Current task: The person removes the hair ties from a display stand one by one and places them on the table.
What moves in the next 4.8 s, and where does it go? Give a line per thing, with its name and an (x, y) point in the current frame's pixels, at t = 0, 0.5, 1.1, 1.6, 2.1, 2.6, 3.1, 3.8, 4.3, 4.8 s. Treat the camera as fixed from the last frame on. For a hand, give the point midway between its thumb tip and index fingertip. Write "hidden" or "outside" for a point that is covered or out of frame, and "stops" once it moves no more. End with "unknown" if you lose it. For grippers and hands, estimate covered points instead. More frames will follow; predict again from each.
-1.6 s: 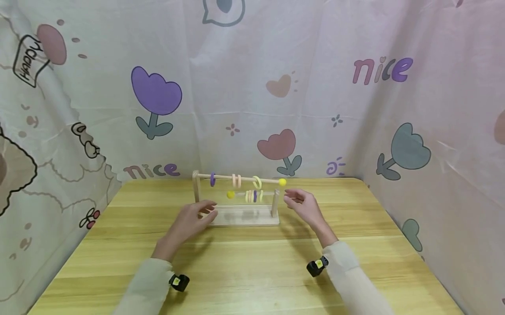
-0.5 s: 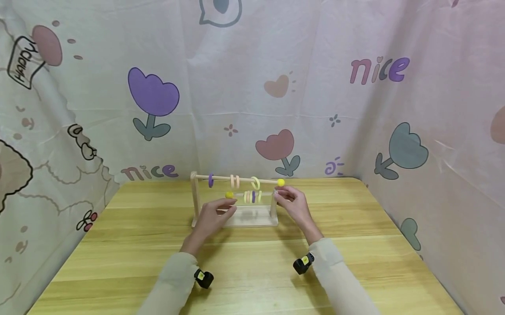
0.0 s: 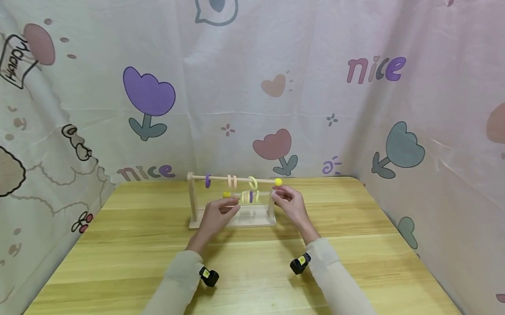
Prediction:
yellow hair tie: (242, 198) (242, 198) (243, 197) (242, 197) (240, 198) (240, 197) (237, 195) (227, 194) (221, 195) (217, 199)
left hand: (234, 205) (238, 203) (239, 203) (236, 204) (233, 205) (233, 203) (229, 201) (220, 200) (215, 200) (212, 203)

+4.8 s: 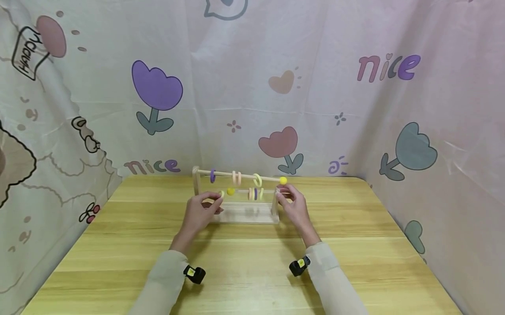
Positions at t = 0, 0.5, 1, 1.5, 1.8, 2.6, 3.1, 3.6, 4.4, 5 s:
yellow hair tie: (222, 195) (215, 199) (208, 203) (201, 208) (196, 211) (188, 216) (181, 221) (177, 228) (173, 233) (171, 234)
left hand: (216, 199) (210, 205) (203, 211) (196, 215) (190, 218) (183, 224) (176, 229) (171, 236) (168, 240) (166, 242)

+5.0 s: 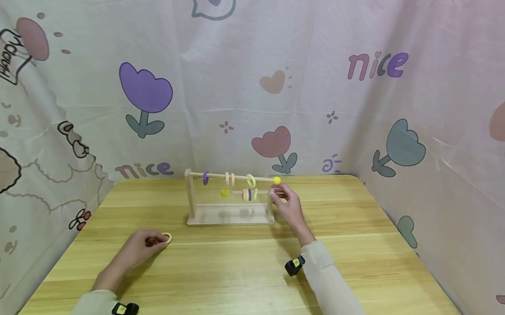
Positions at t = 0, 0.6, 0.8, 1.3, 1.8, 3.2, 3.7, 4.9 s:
left hand: (160, 247) (159, 248) (160, 243) (185, 224) (212, 216) (233, 205) (238, 204) (237, 202)

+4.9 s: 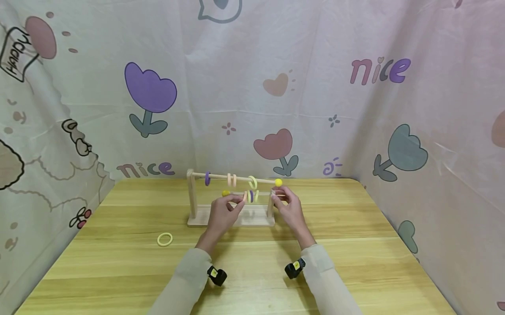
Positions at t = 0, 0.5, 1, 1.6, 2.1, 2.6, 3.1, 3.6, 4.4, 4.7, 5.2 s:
peach pink hair tie: (245, 198) (242, 196) (239, 194) (239, 194) (240, 194) (240, 195) (239, 194) (238, 193) (236, 193) stops
left hand: (239, 203) (233, 201) (232, 198) (231, 199) (232, 200) (232, 199) (231, 199) (229, 199) (225, 198) (224, 198) (220, 196)

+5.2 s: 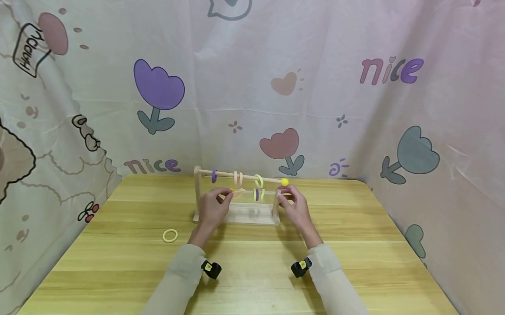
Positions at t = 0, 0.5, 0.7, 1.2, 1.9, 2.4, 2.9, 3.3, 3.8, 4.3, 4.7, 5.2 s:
peach pink hair tie: (238, 192) (237, 192) (236, 192) (235, 191) (234, 189) (232, 189) (229, 189) (226, 191) (224, 195) (221, 201) (215, 207) (208, 214)
left hand: (226, 194) (225, 194) (225, 193) (223, 192) (221, 190) (222, 189) (220, 190) (218, 192) (217, 199) (212, 208) (206, 213) (199, 220)

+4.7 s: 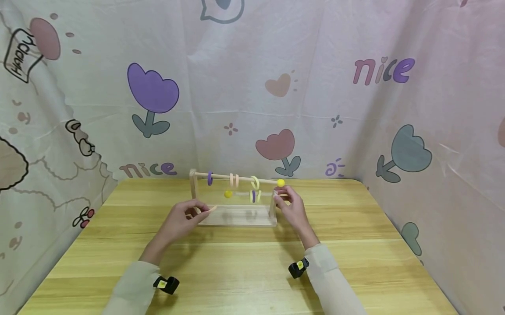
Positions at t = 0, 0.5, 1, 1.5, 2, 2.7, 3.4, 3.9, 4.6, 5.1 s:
peach pink hair tie: (211, 209) (204, 216) (196, 222) (190, 227) (186, 231) (183, 236) stops
left hand: (202, 215) (195, 222) (187, 227) (181, 233) (178, 237) (176, 243) (176, 246) (191, 229) (225, 214) (236, 209)

